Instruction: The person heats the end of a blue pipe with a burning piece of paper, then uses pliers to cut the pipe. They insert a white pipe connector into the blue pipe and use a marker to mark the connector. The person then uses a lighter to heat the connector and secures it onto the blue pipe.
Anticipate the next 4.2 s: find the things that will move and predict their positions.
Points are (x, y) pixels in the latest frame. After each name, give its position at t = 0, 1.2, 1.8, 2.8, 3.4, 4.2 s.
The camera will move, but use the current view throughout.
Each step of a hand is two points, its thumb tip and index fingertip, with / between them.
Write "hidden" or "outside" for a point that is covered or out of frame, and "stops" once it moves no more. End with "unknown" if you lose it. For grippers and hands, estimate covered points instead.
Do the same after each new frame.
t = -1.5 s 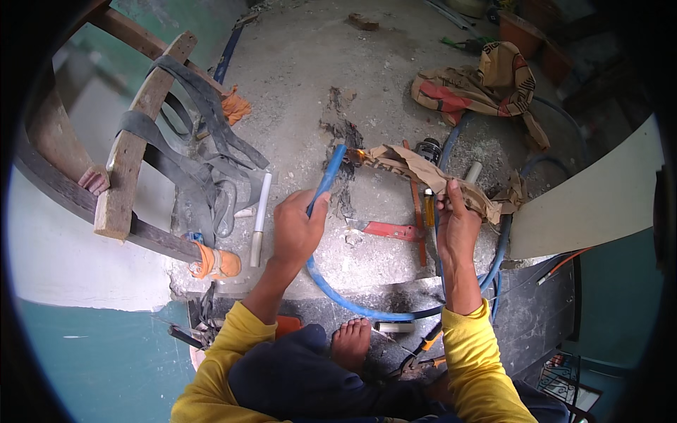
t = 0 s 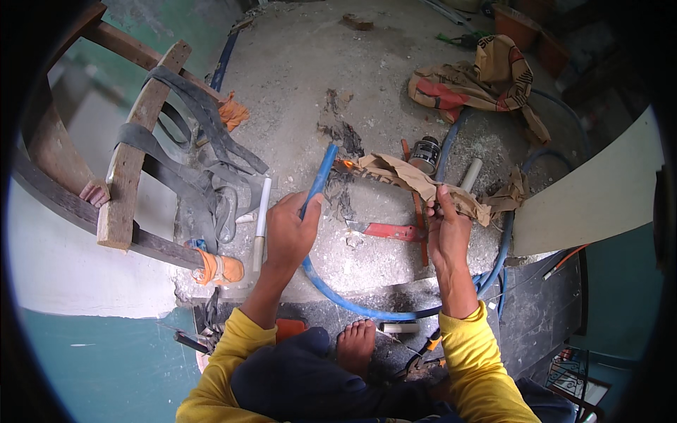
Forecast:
left hand: (317, 199)/(314, 204) (315, 200)/(316, 201) (318, 203)/(333, 209) (320, 204)/(333, 214) (318, 201)/(330, 212) (323, 204)/(335, 208)

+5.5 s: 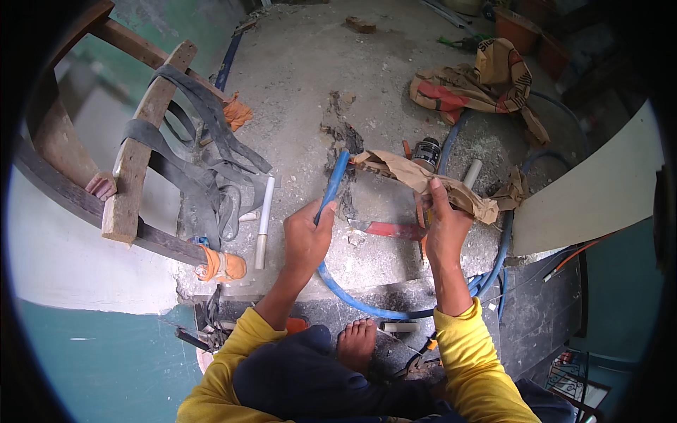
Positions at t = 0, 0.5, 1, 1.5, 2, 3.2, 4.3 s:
twisted brown paper strip: (422, 178) (415, 177) (395, 177) (387, 178) (394, 172) stops
left hand: (330, 205)/(330, 212) (321, 194)/(322, 201) stops
right hand: (435, 182)/(434, 185) (438, 180)/(435, 180) (425, 183)/(419, 187) (419, 187)/(412, 191) (424, 184)/(417, 185) stops

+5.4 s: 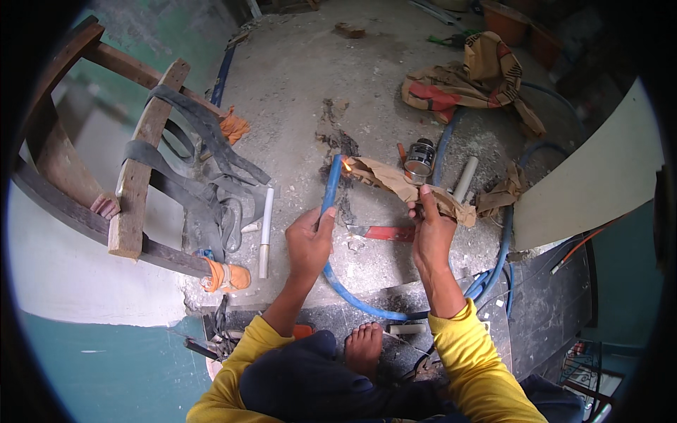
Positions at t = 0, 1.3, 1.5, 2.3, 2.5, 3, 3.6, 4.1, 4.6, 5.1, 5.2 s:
blue flexible pipe: (365, 308) (369, 308) (369, 311) (366, 312) (366, 313) (366, 312) (358, 309) (333, 332) (330, 342) (399, 321) (421, 319)
twisted brown paper strip: (402, 184) (400, 180) (397, 180) (389, 184) (389, 179) (389, 186) (372, 167) (358, 161) stops
white pipe with connector end: (266, 233) (266, 233) (266, 233) (266, 233) (266, 233) (266, 233) (266, 233) (266, 233) (293, 217) (548, 236) (560, 256)
left hand: (332, 211)/(335, 213) (325, 208)/(333, 217) (321, 207)/(335, 216) (317, 208)/(334, 217) (319, 209)/(334, 218) (317, 208)/(331, 219) (296, 218)/(315, 223) (238, 276)/(264, 261) (241, 284)/(267, 264) (400, 243)/(398, 232) (438, 250)/(433, 235)
right hand: (425, 188)/(422, 189) (424, 184)/(420, 186) (422, 184)/(417, 186) (418, 189)/(412, 192) (418, 186)/(413, 188) (419, 191)/(412, 194) (391, 168)/(396, 162) (286, 237)/(286, 231) (292, 226)/(298, 207) (547, 254)/(547, 222) (557, 271)/(562, 242)

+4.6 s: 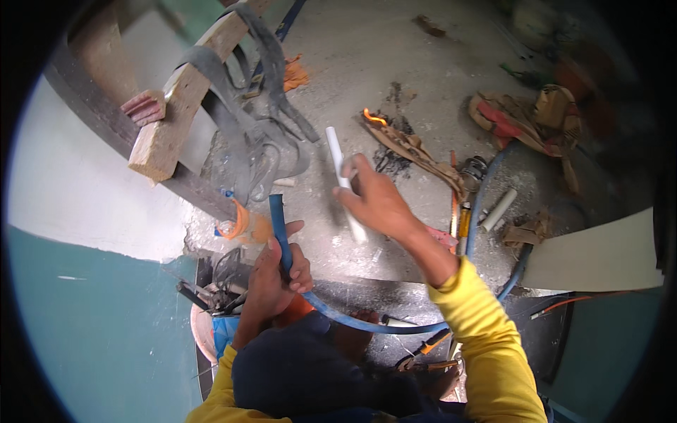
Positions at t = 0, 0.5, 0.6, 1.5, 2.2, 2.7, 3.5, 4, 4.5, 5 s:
blue flexible pipe: (349, 321) (435, 318) (456, 321) (472, 330) (463, 333) (461, 347) (462, 348) (455, 350) (418, 322) (414, 304)
white pipe with connector end: (345, 185) (567, 280) (568, 299) (571, 317) (564, 316) (564, 315) (562, 316) (575, 312) (520, 249) (485, 244)
left hand: (272, 239)/(303, 225) (466, 247)/(457, 235) (494, 263)/(485, 248) (513, 296)/(501, 287) (511, 297)/(501, 291) (526, 295)/(494, 305) (527, 296)/(498, 309) (520, 288)/(495, 305) (447, 227)/(437, 235) (450, 228)/(442, 233)
right hand: (340, 193)/(349, 176) (560, 296)/(569, 270) (561, 313)/(574, 291) (566, 324)/(575, 312) (560, 325)/(573, 308) (558, 322)/(573, 307) (556, 326)/(569, 308) (571, 317)/(584, 307) (527, 264)/(531, 254) (427, 363)/(420, 348)

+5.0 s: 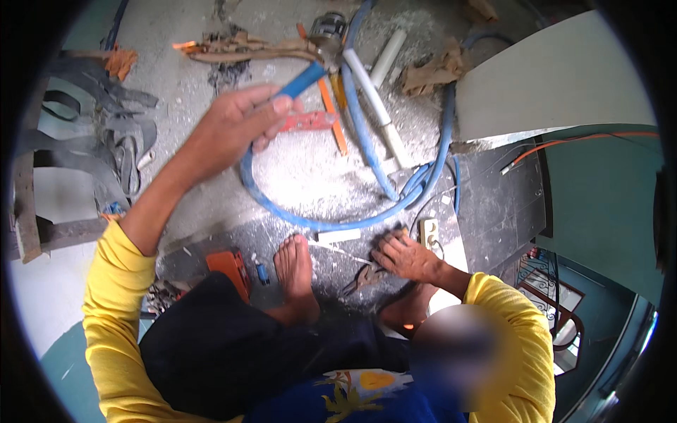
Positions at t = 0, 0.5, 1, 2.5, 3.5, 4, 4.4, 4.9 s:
blue flexible pipe: (296, 221) (321, 231) (341, 234) (347, 229) (330, 223) (326, 222) stops
orange-handled snips: (379, 269) (507, 204) (508, 209) (469, 233) (475, 205) (478, 173) (471, 206) (485, 169)
left hand: (289, 105)/(296, 116) (325, 158)/(341, 136) (350, 185)/(358, 165) (366, 194)/(379, 168) (343, 180)/(358, 148) (351, 159)/(363, 136) (350, 168)/(367, 145) (350, 162)/(368, 132)
right hand: (392, 265)/(376, 252) (513, 238)/(531, 186) (521, 240)/(536, 193) (482, 273)/(503, 215) (513, 237)/(495, 207) (512, 233)/(529, 168) (514, 238)/(494, 204) (512, 210)/(536, 165)

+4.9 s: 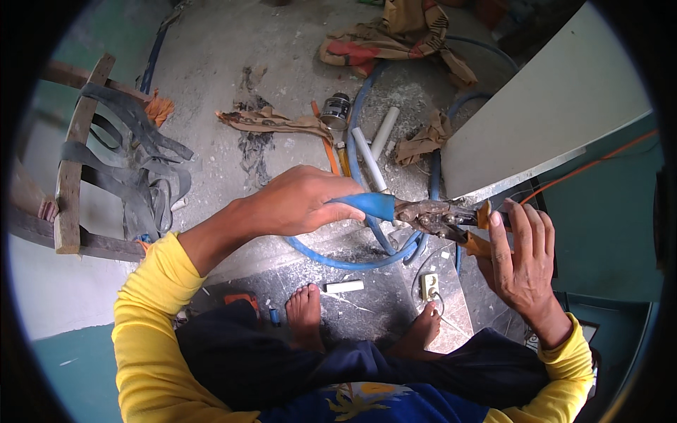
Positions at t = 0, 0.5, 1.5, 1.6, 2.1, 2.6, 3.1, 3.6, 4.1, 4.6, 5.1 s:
blue flexible pipe: (332, 263) (328, 261) (329, 264) (330, 261) (329, 260) (329, 262) (333, 269) (322, 274) (315, 283) (321, 274) (329, 270)
orange-handled snips: (449, 220) (438, 229) (437, 233) (437, 243) (438, 227) (436, 229) (429, 253) (415, 248) (412, 249) (409, 254) (414, 259)
left hand: (352, 222)/(364, 199) (336, 223)/(353, 199) (342, 227)/(350, 207) (337, 221)/(350, 200) (343, 214)/(340, 199) (337, 216)/(350, 194) (339, 244)/(330, 229) (323, 244)/(318, 233) (322, 250)/(316, 237) (339, 250)/(334, 239) (346, 251)/(345, 241)
right hand: (483, 251)/(488, 210) (474, 261)/(467, 225) (472, 262)/(475, 231) (466, 266)/(464, 241) (478, 251)/(479, 228) (469, 261)/(462, 236) (459, 278)/(463, 231) (446, 279)/(434, 246) (454, 268)/(428, 250) (446, 284)/(447, 241) (444, 281)/(446, 257)

